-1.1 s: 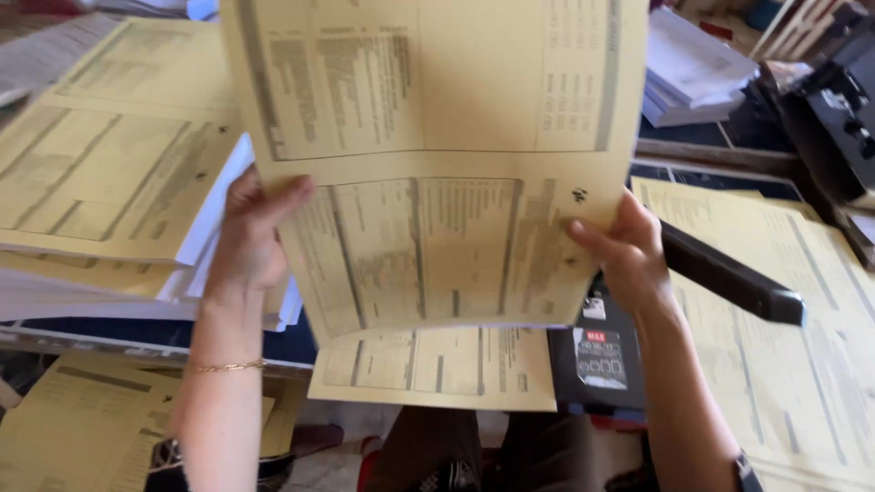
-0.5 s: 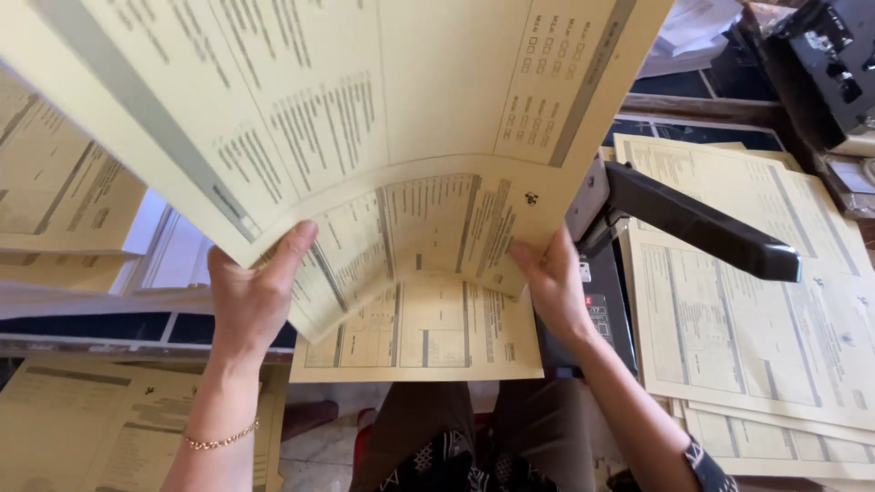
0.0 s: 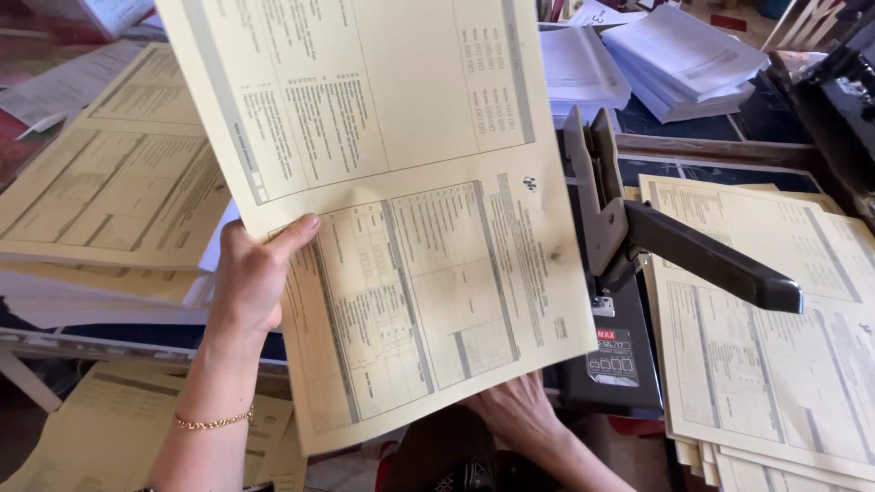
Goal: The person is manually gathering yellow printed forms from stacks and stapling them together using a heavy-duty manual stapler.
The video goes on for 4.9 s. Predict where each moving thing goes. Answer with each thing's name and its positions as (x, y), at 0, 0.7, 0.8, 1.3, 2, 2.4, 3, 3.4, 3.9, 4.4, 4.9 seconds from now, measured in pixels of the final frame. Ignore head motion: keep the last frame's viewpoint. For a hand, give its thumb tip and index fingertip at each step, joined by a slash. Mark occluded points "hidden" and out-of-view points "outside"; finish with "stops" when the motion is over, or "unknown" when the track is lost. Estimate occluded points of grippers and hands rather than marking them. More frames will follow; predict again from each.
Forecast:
bundle of yellow printed forms: (390, 189) (511, 356) (537, 347) (562, 297) (558, 303) (441, 317) (414, 238) (421, 214) (425, 229) (417, 218) (432, 269)
left hand: (317, 220)/(308, 183) (440, 356)/(437, 335) (464, 347)/(453, 334) (491, 296)/(475, 233) (487, 300)/(456, 246) (351, 312)/(341, 273) (314, 268)/(270, 207) (324, 273)/(318, 237) (338, 273)/(323, 235) (324, 263)/(326, 253) (361, 312)/(357, 287)
right hand: (460, 394)/(463, 349) (611, 378)/(609, 358) (635, 373)/(644, 345) (654, 321)/(665, 292) (661, 340)/(675, 323) (524, 359)/(517, 335) (539, 249)/(554, 206) (539, 268)/(546, 244) (540, 254)/(556, 231) (573, 303)/(575, 287) (646, 337)/(673, 306)

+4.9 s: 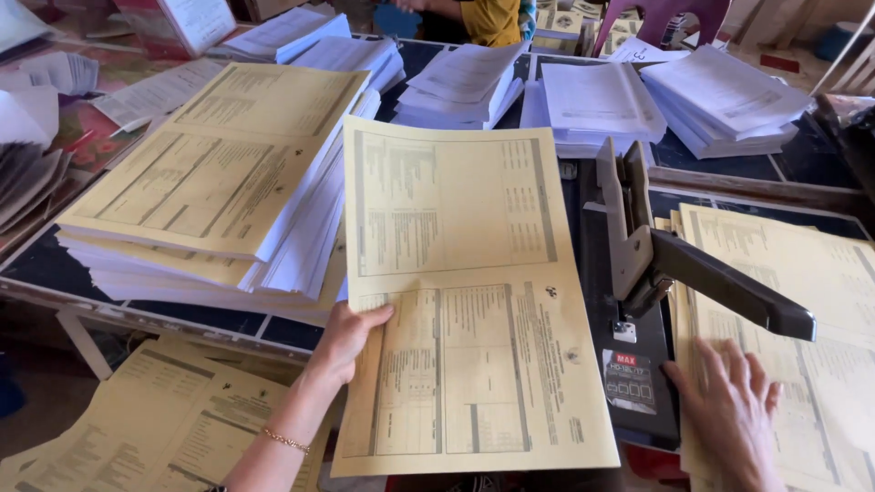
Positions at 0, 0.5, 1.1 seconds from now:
bundle of yellow printed forms: (465, 277) (465, 293) (512, 330)
loose pile of yellow forms: (793, 342) (805, 341) (851, 332)
left hand: (397, 311)/(394, 288) (398, 328)/(400, 313) (447, 347)/(405, 326)
right hand: (671, 363)/(701, 336) (702, 366)/(719, 333) (616, 391)/(605, 371)

